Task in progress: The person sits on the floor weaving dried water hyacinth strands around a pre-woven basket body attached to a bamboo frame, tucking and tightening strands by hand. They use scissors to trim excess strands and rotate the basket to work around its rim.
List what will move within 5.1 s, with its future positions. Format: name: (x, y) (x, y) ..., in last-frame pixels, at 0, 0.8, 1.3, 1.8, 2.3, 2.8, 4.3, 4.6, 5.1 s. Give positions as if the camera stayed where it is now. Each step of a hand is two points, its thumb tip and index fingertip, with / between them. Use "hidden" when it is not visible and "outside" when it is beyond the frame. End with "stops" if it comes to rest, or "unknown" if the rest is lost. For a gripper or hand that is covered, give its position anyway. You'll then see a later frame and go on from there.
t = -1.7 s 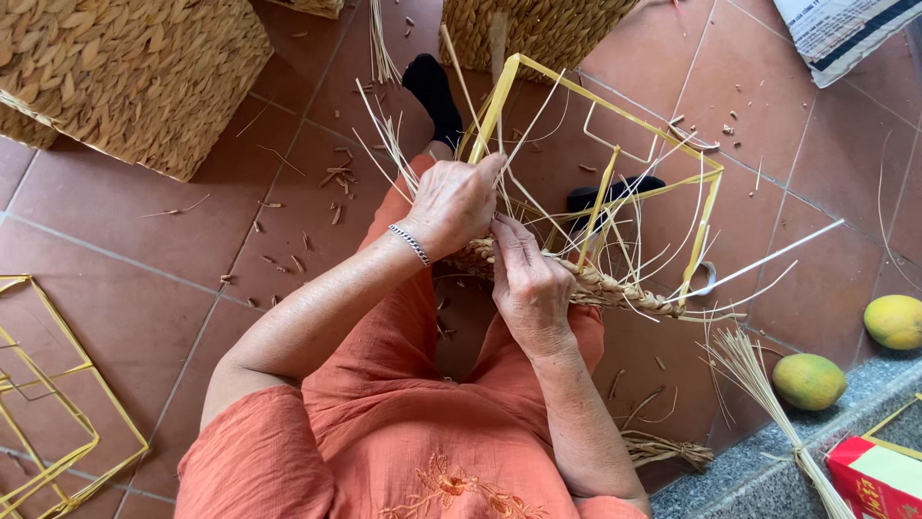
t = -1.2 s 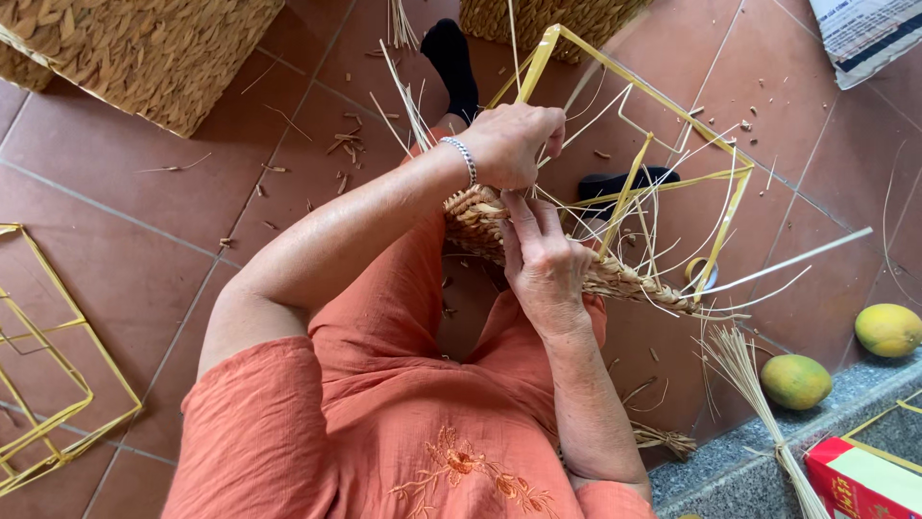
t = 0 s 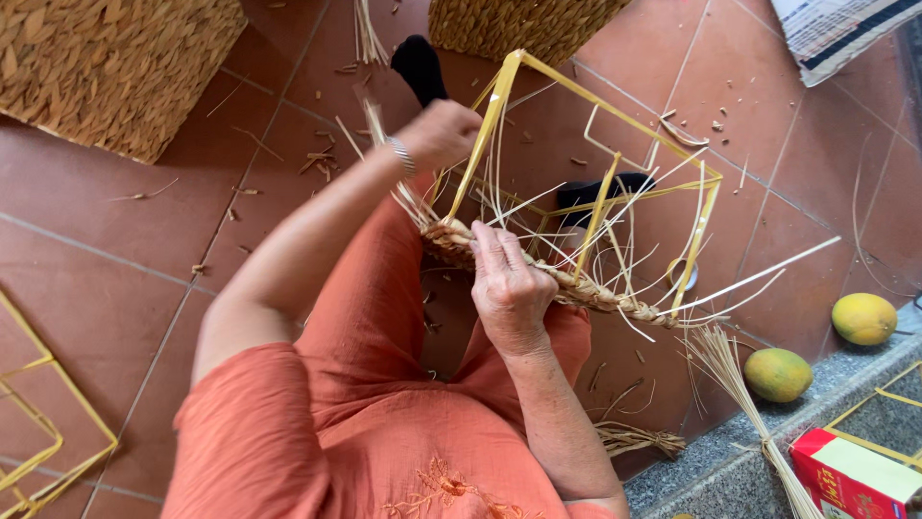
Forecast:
partly woven basket with yellow frame: (576, 205) (577, 209) (577, 209) (574, 202) (560, 203) (555, 198) (567, 204) (556, 198) (535, 136)
left hand: (483, 131)/(490, 138) (390, 172)/(395, 164) (517, 99)/(515, 97) (519, 63)/(525, 70) (507, 58)/(503, 80) (490, 99)/(488, 113) (382, 184)/(389, 169) (372, 244)/(381, 238) (366, 189)/(353, 176)
right hand: (474, 240)/(478, 221) (483, 199)/(490, 182) (468, 191)/(477, 190) (450, 188)/(460, 183) (441, 184)/(449, 178) (435, 180)/(451, 176) (436, 196)/(442, 170) (448, 173)/(453, 174) (705, 124)/(715, 118)

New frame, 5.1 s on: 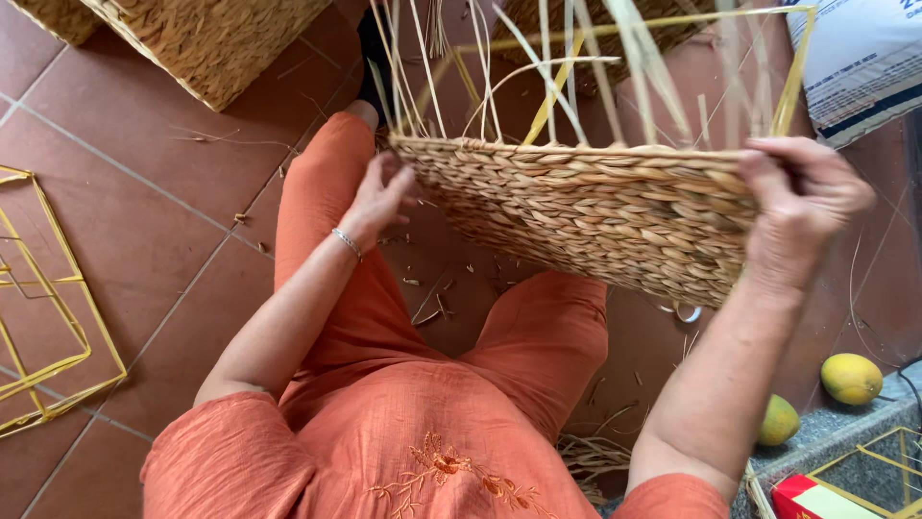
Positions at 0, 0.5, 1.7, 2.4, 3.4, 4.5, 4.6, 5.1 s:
partly woven basket with yellow frame: (583, 144) (578, 114) (542, 153) (473, 133) (471, 245) (555, 172) stops
left hand: (408, 171)/(395, 158) (372, 97)/(382, 90) (458, 161)/(467, 137) (482, 175)/(495, 162) (513, 388)/(529, 375) (515, 249)/(552, 239) (519, 246)/(553, 238) (517, 179)/(521, 166)
right hand: (749, 156)/(760, 151) (747, 215)/(767, 197) (638, 272)/(647, 262) (577, 256)/(587, 243) (552, 276)/(540, 256) (612, 276)/(631, 270) (608, 270)/(623, 260) (571, 246)/(586, 220)

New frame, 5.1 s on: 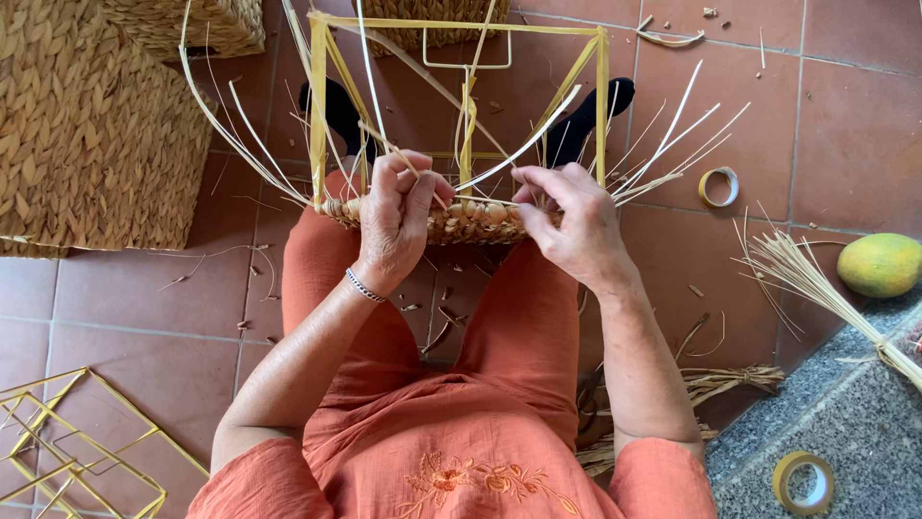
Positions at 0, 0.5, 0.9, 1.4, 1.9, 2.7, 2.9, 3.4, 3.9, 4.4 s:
partly woven basket with yellow frame: (461, 147) (464, 157) (470, 193) (482, 191) (483, 188) (475, 182) (471, 188) stops
left hand: (430, 177)/(425, 163) (435, 197)/(426, 169) (475, 233)/(464, 223) (442, 210)/(443, 195) (469, 222)/(466, 214) (485, 190)/(463, 189) (491, 188)/(482, 180) (492, 179)/(491, 165) (492, 185)/(490, 180) (492, 165)/(484, 167)
right hand: (520, 209)/(518, 177) (579, 168)/(574, 172) (539, 235)/(543, 232) (498, 261)/(493, 245) (520, 239)/(517, 235) (552, 206)/(548, 206) (553, 205)/(539, 213) (518, 183)/(516, 183) (579, 178)/(572, 176) (601, 180)/(600, 180)

